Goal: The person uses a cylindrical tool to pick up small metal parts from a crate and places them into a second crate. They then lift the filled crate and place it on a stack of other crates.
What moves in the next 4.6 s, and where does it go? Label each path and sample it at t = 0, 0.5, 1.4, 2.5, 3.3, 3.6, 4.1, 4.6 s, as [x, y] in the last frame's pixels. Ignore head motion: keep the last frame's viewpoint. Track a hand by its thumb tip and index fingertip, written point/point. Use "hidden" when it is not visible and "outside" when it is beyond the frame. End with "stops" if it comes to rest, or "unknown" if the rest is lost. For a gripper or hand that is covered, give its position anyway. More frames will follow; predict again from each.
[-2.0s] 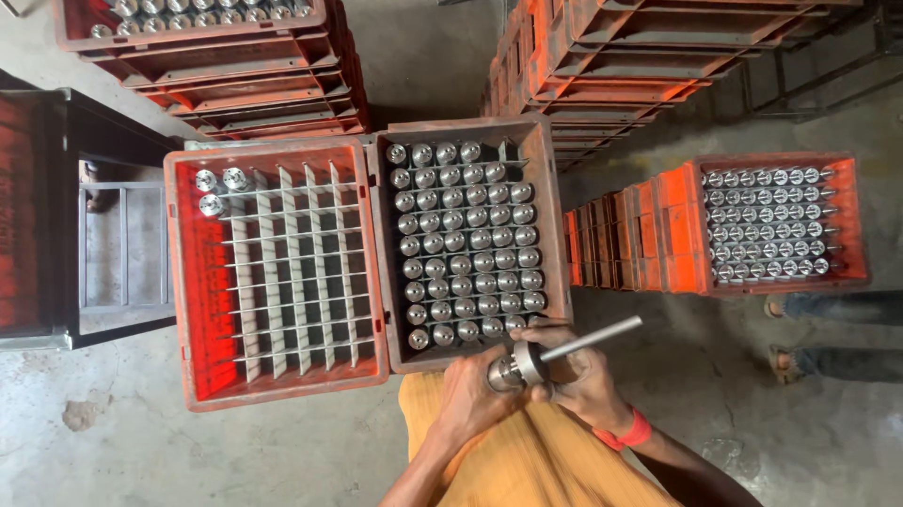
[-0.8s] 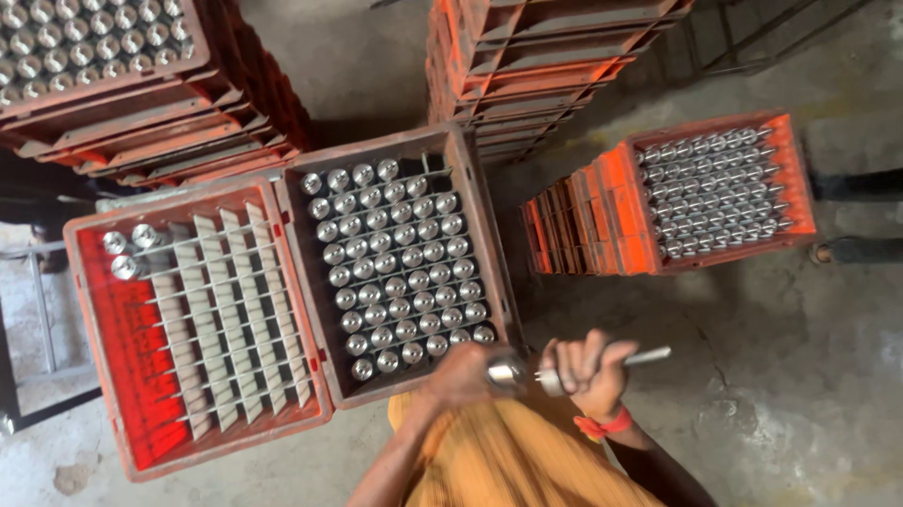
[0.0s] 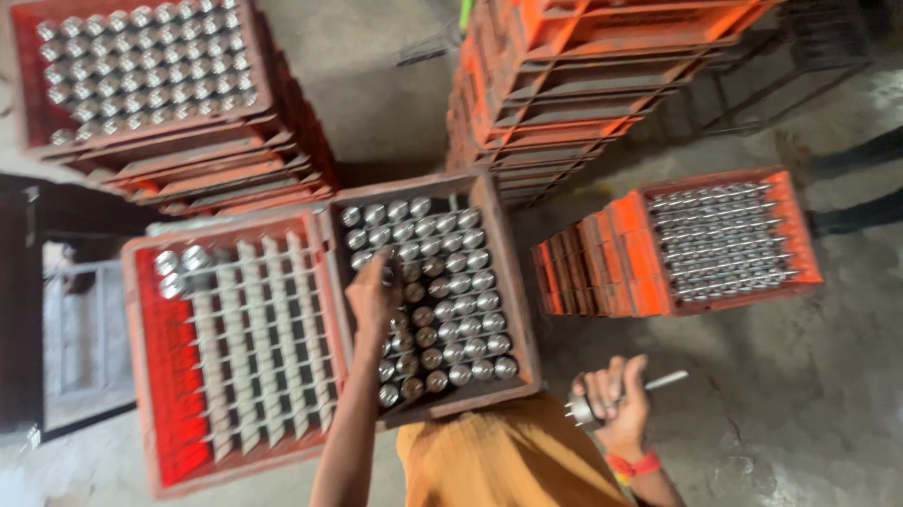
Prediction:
cylindrical metal pin tool with rod handle: [614, 399] [594, 415] [528, 382] [586, 357] [646, 377] [615, 385] [596, 408] [557, 404]
shiny cylindrical metal part: [172, 286] [185, 284] [414, 393] [522, 367] [432, 208] [443, 203] stops
shiny cylindrical metal part: [195, 258] [195, 258] [195, 258] [195, 258] [195, 258] [195, 258] [214, 255] [316, 339]
left hand: [395, 267]/[389, 247] [224, 293]/[161, 270] [465, 392]/[452, 373] [535, 392]/[531, 362] [442, 241]/[438, 204] [317, 269]/[295, 257] [247, 246]/[215, 241] [366, 335]/[364, 337]
right hand: [644, 358]/[621, 394] [619, 379]/[598, 416] [539, 338]/[531, 379] [618, 322]/[594, 353] [686, 343]/[657, 375] [640, 342]/[622, 378] [621, 367]/[600, 403] [575, 361]/[562, 399]

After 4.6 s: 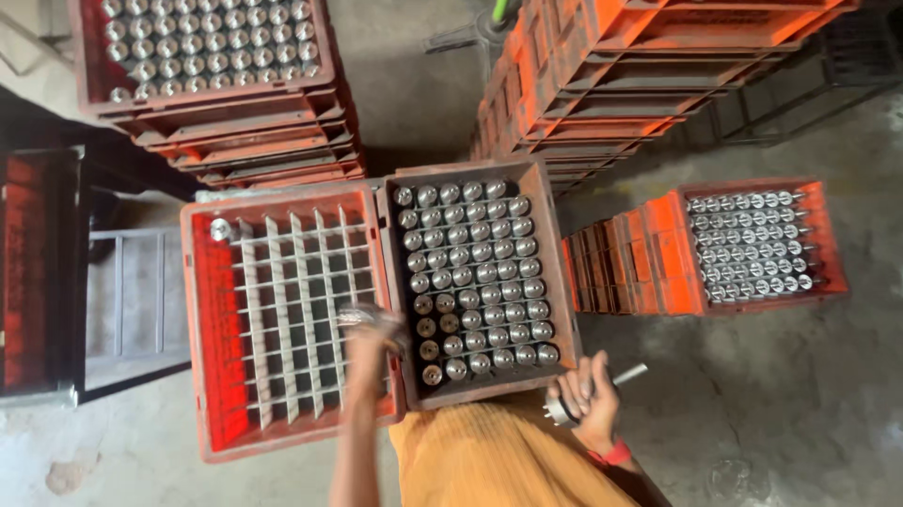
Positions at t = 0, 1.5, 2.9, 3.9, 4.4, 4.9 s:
cylindrical metal pin tool with rod handle: [586, 396] [676, 357] [614, 418] [540, 358] [575, 337] [574, 382]
shiny cylindrical metal part: [358, 317] [493, 263] [512, 187] stops
shiny cylindrical metal part: [222, 230] [222, 230] [227, 230] [496, 394] [432, 390] [365, 401]
left hand: [394, 318]/[391, 321] [476, 277]/[471, 252] [245, 221]/[205, 210] [509, 391]/[494, 378] [453, 405]/[418, 375] [378, 416]/[371, 389]
right hand: [605, 355]/[591, 391] [715, 326]/[683, 353] [639, 380]/[620, 416] [550, 314]/[541, 359] [596, 296]/[580, 334] [597, 341]/[581, 376]

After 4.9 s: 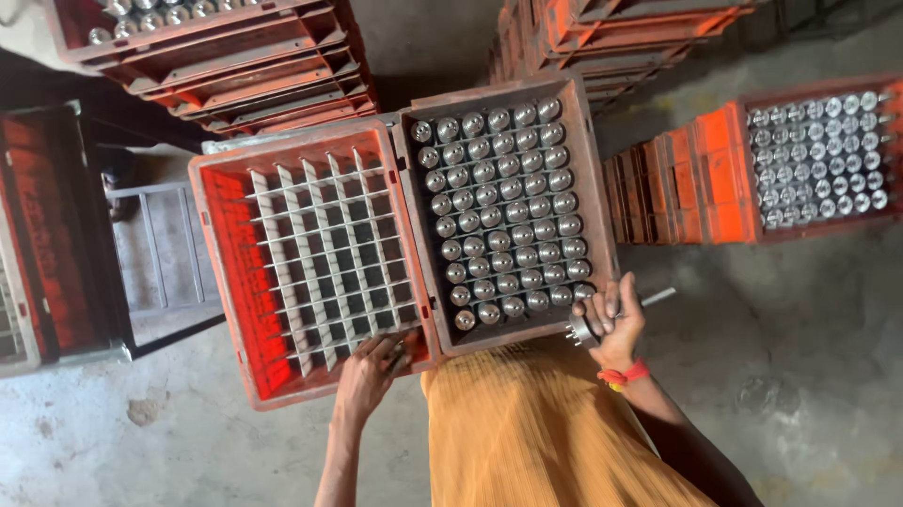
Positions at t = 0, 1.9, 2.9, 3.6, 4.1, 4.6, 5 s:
cylindrical metal pin tool with rod handle: [610, 318] hidden [614, 288] [623, 303] [714, 263] [825, 230] [821, 235]
brown crate of metal parts: [508, 214] [606, 211] [494, 315] [494, 331] [570, 305] [684, 241] [680, 241]
left hand: [410, 356]/[401, 331] [763, 250]/[727, 222] [382, 302]/[333, 315] [380, 332]/[353, 343] [463, 336]/[466, 331] [584, 259]/[551, 261] [572, 250]/[534, 257]
right hand: [635, 275]/[617, 312] [602, 243]/[613, 243] [593, 318]/[602, 321] [615, 338]/[625, 337] [696, 295]/[692, 284] [778, 238]/[770, 241] [779, 248]/[778, 252]

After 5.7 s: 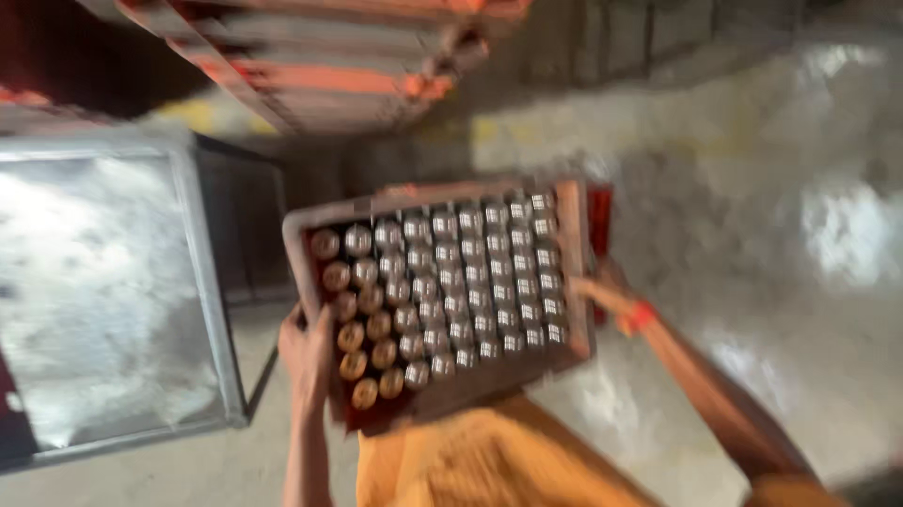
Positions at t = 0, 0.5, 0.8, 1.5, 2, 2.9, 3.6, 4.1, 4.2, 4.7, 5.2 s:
cylindrical metal pin tool with rod handle: [604, 275] [630, 255] [625, 250] [645, 243] [648, 248] [612, 267] [604, 272] [629, 265] [654, 280] hidden hidden
brown crate of metal parts: [442, 296] [502, 258] [498, 247] [521, 249] [529, 254] [494, 256] [488, 264] [509, 273] stops
left hand: [330, 305]/[314, 296] [408, 247]/[376, 246] [390, 224]/[360, 228] [429, 230]/[389, 220] [433, 245]/[399, 240] [387, 265]/[329, 242] [377, 271]/[331, 265] [518, 315]/[485, 290] [532, 346]/[504, 335] outside outside
right hand: [564, 285]/[561, 266] [595, 268]/[595, 265] [592, 255]/[595, 257] [607, 245]/[611, 242] [605, 250]/[605, 234] [580, 279]/[575, 275] [577, 284]/[574, 281] [610, 267]/[606, 268] [629, 279]/[629, 278] [551, 350]/[554, 338] [394, 449]/[396, 434]

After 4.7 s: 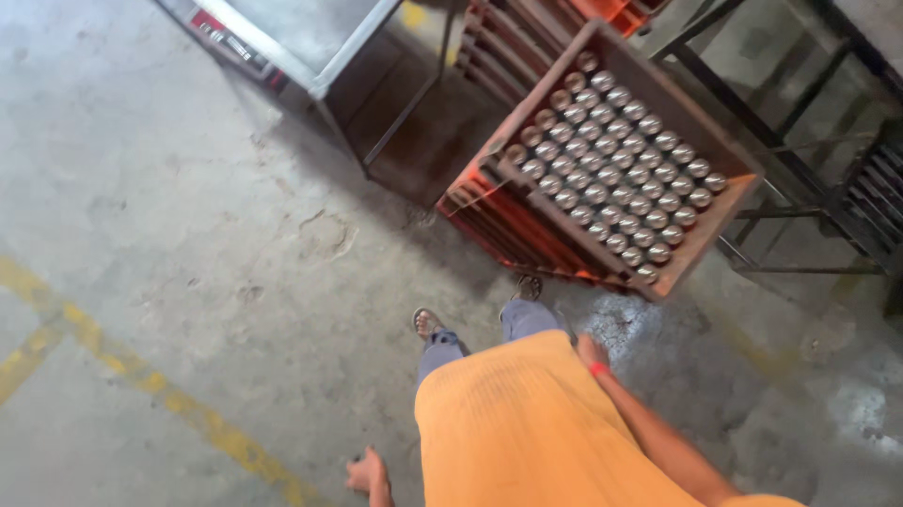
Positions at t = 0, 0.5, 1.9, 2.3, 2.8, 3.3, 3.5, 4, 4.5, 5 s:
cylindrical metal pin tool with rod handle: hidden hidden outside outside [387, 60] [394, 75] [403, 99] [181, 15] outside outside
left hand: [368, 428]/[344, 453] [322, 309]/[295, 312] outside outside outside outside [131, 63]/[120, 68] [86, 138]/[87, 155] outside outside
right hand: [563, 333]/[568, 331] [398, 273]/[404, 270] outside outside/[310, 3] [369, 39]/[379, 71] [383, 37]/[395, 76] [409, 64]/[393, 71] [153, 7]/[153, 37] outside outside

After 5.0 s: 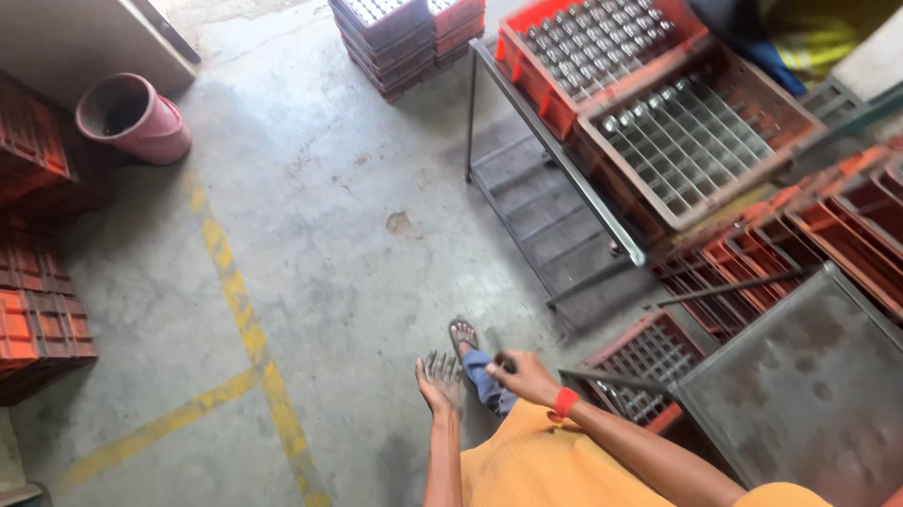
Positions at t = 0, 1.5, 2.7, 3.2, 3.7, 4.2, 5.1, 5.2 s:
cylindrical metal pin tool with rod handle: [504, 363] [367, 78] [414, 47] [397, 53] [375, 89] [368, 135] [253, 290] [258, 303]
faded red crate of metal parts: [381, 8] [381, 8] [377, 23] [380, 24] [383, 62] [362, 88] [359, 240] [368, 258]
left hand: [409, 351]/[430, 336] [317, 62]/[336, 70] [230, 97]/[226, 108] [326, 8]/[323, 12] [402, 22]/[397, 18] [394, 32]/[389, 40] [445, 196]/[463, 200] [456, 225]/[466, 229]
right hand: [481, 358]/[486, 361] [346, 71]/[348, 84] [400, 34]/[413, 51] [387, 39]/[393, 53] [377, 75]/[375, 89] [368, 117]/[364, 129] [278, 269]/[269, 274] [284, 284]/[275, 292]

